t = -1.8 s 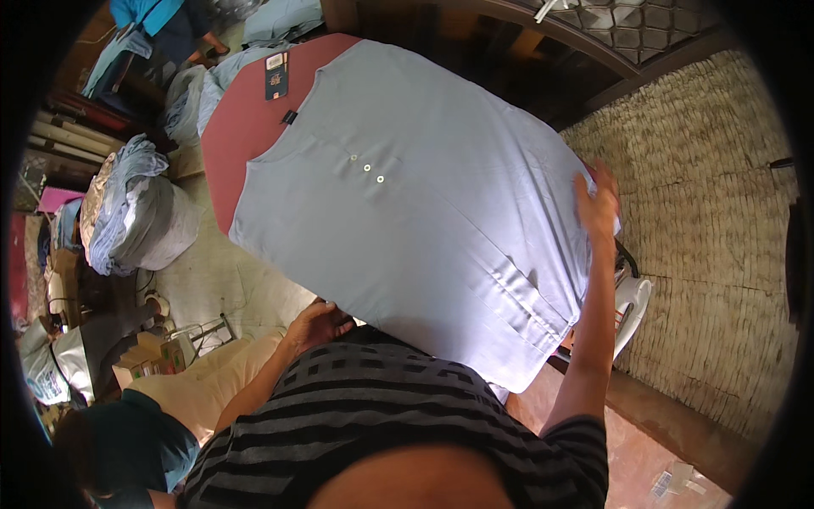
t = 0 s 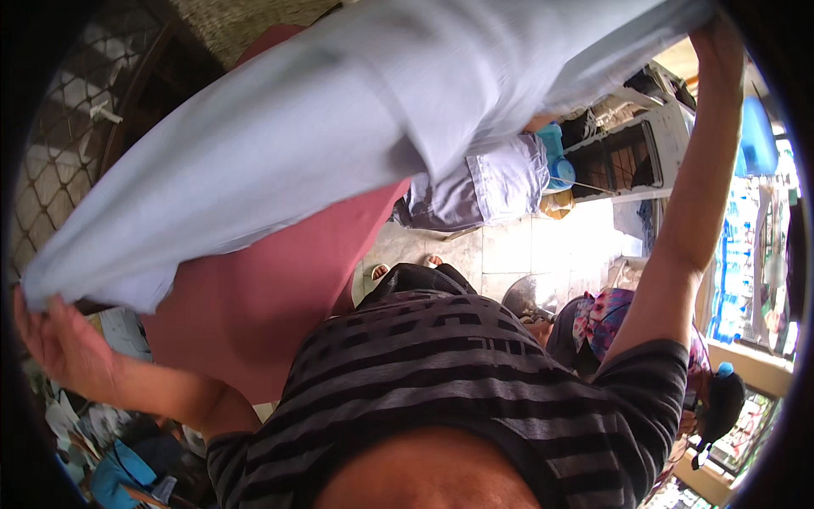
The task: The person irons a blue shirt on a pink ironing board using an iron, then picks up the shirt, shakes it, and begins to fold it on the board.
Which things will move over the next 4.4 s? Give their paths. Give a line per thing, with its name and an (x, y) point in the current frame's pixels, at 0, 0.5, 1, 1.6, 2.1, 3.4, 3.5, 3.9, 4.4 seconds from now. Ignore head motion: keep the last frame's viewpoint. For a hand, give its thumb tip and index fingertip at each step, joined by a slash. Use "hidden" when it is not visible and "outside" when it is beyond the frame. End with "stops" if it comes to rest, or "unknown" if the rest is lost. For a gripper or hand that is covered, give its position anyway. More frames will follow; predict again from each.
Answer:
light blue buttoned shirt: (343, 134) (565, 125) (540, 204) (601, 175) (569, 130) (499, 137) (502, 110) (478, 157) (476, 178)
left hand: (50, 290)/(34, 280) (358, 11)/outside (498, 215)/(515, 192) (527, 201)/(537, 182) (437, 105)/(434, 95) (380, 148)/(367, 143) (372, 136)/(357, 131) (392, 225)/(379, 217) (396, 254)/(390, 248)

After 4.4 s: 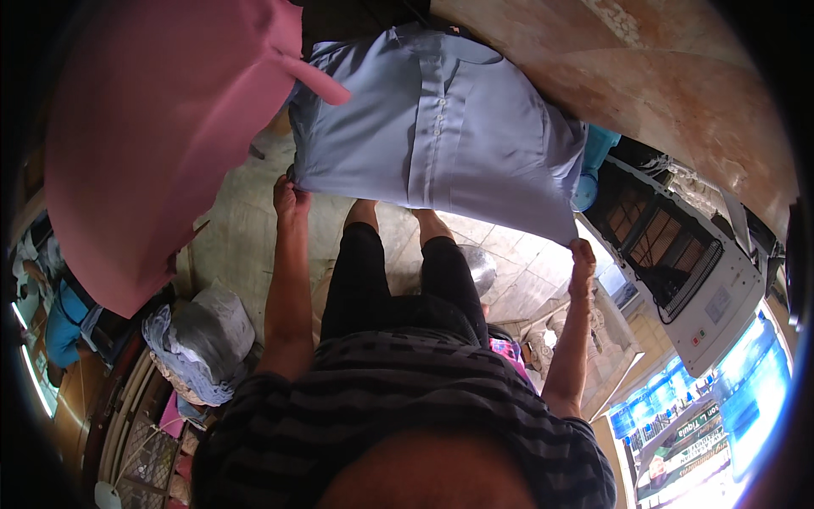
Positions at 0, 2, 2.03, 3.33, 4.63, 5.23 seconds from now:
left hand: (291, 181)/(287, 172) (500, 252)/(514, 216) (496, 241)/(508, 204) (384, 30)/(380, 27) (425, 147)/(424, 110) (416, 203)/(420, 187)
right hand: (574, 239)/(571, 238) (591, 167)/(589, 163) (592, 171)/(590, 167) (514, 81)/(514, 76) (470, 101)/(460, 86) (455, 203)/(456, 188)

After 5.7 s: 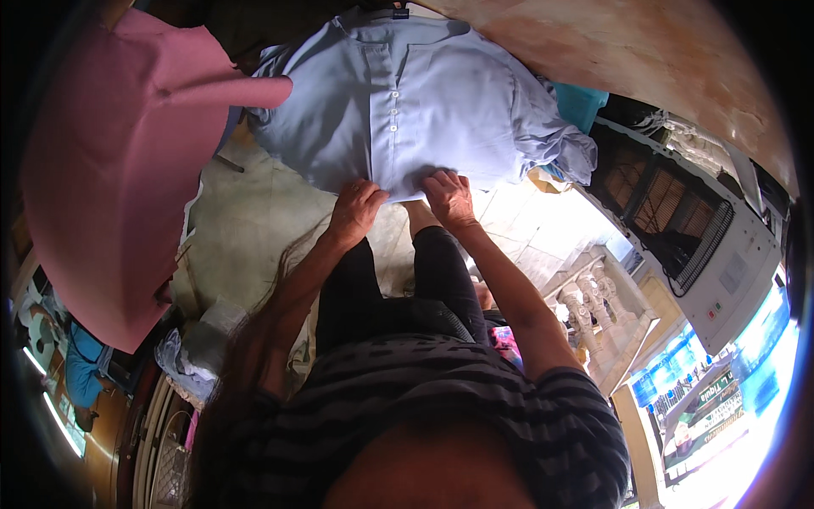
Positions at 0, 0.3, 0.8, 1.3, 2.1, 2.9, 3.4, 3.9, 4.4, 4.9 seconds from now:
wrinkled light blue buttoned shirt: hidden hidden hidden hidden (100, 321) (100, 321) (100, 321) (95, 320) (77, 380) (61, 409)
left hand: (379, 203)/(385, 197) (388, 205)/(386, 197) (333, 180)/(333, 189) (309, 185)/(309, 186) (100, 272)/(93, 271) (93, 299)/(89, 306) (124, 315)/(123, 318) (110, 322)/(109, 321) (79, 415)/(78, 415) unknown
right hand: (423, 193)/(424, 182) (421, 192)/(424, 184) (379, 57)/(384, 41) (399, 52)/(397, 41) (134, 154)/(114, 156) (74, 192)/(69, 155) (65, 178)/(61, 158) (65, 319)/(59, 316) (72, 330)/(68, 326) unknown

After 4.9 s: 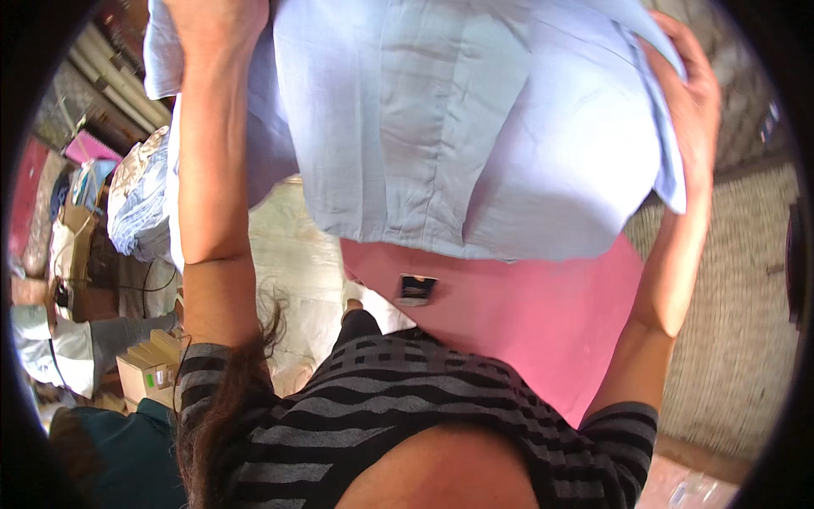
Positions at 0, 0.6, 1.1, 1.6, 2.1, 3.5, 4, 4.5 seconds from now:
wrinkled light blue buttoned shirt: (445, 127) (452, 205) (455, 193) (460, 208) (527, 222) hidden (248, 49) (497, 235)
right hand: (643, 42)/(644, 17) (550, 287)/(558, 270) (566, 275)/(573, 261) (569, 276)/(576, 262) (690, 219)/(685, 224) unknown

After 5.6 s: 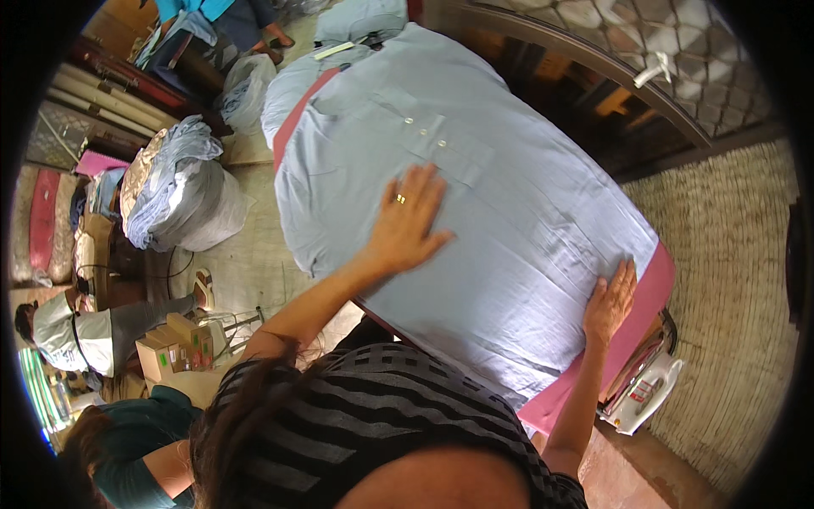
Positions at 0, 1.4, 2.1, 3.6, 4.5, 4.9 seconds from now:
wrinkled light blue buttoned shirt: (452, 210) (467, 224) (456, 214) (472, 219) (472, 219) (474, 202)
left hand: (443, 231)/(436, 182) (399, 60)/(402, 50) (386, 93)/(389, 85) (509, 189)/(530, 160) (461, 232)/(464, 193) (337, 134)/(325, 108)
right hand: (604, 279)/(624, 261) (615, 284)/(629, 269) (466, 64)/(472, 58) (660, 365)/(687, 364) (615, 303)/(638, 287) (613, 308)/(629, 292)

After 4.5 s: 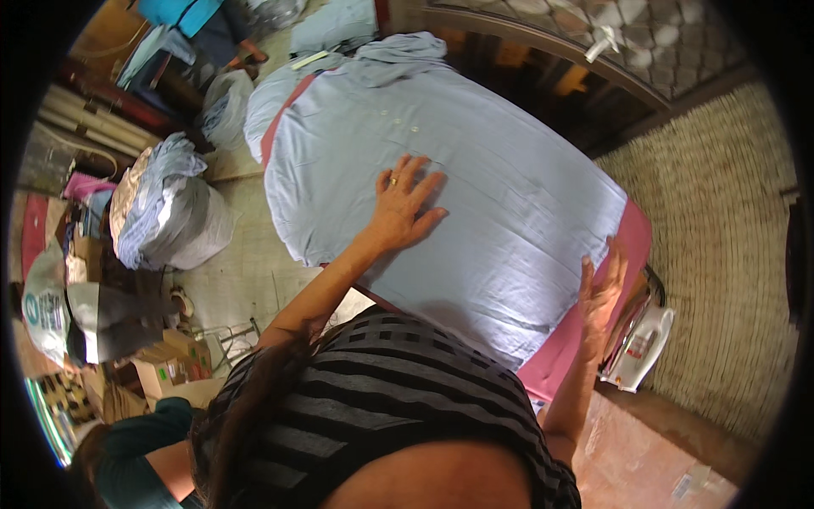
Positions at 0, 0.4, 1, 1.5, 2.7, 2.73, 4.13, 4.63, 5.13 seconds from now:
wrinkled light blue buttoned shirt: (445, 197) (450, 190) (447, 194) (457, 207) (451, 213) (453, 214) (445, 212) (436, 201) (437, 203)
left hand: (437, 209)/(436, 173) (317, 135)/(305, 112) (294, 107)/(284, 105) (365, 96)/(353, 89) (361, 87)/(352, 87) (361, 87)/(352, 87) (381, 83)/(378, 75) (586, 240)/(595, 241) (580, 240)/(597, 243)
right hand: (592, 259)/(612, 241) (593, 270)/(608, 253) (592, 269)/(607, 253) (598, 262)/(611, 253) (607, 254)/(612, 260) (608, 255)/(613, 261) (597, 270)/(606, 265) (580, 277)/(585, 274) (584, 273)/(585, 274)

